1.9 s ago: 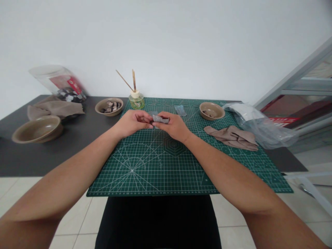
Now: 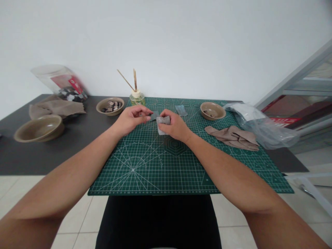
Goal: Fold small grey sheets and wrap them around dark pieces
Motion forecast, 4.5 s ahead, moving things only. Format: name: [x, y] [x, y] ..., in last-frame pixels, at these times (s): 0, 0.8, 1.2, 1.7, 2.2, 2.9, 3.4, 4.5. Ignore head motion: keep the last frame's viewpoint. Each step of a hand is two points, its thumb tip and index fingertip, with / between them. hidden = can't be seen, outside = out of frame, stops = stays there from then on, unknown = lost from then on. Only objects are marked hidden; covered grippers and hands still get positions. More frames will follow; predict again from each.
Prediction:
light grey patterned sheet: [163, 124] [155, 138] stops
small translucent grey sheet: hidden [154, 121] [158, 128] [155, 126] [154, 129] stops
small dark piece: [149, 118] [149, 119] [151, 119] [152, 124] hidden hidden hidden hidden
left hand: [152, 120]/[151, 115] [152, 121]/[146, 114] [154, 124]/[149, 117] [155, 129]/[150, 123] [155, 134]/[151, 127] [153, 137]/[151, 131] [153, 140]/[153, 130] [154, 137]/[149, 131]
right hand: [158, 125]/[161, 122] [155, 129]/[157, 119] [154, 132]/[154, 127] [151, 128]/[153, 125] [153, 131]/[153, 128] [155, 136]/[154, 131] [157, 137]/[156, 132] [155, 129]/[152, 126]

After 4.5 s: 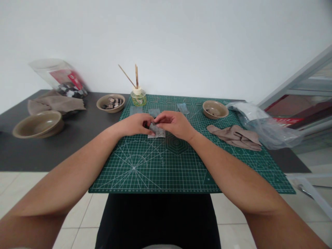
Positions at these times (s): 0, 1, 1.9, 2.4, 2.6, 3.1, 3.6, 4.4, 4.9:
left hand: [155, 135]/[151, 129] [156, 135]/[153, 129] [155, 135]/[152, 129] [156, 135]/[155, 128] stops
right hand: [156, 127]/[154, 123] [154, 132]/[155, 115] [156, 127]/[159, 124] [157, 130]/[157, 130] [158, 133]/[157, 130] [157, 133]/[157, 131] [156, 130]/[157, 128] stops

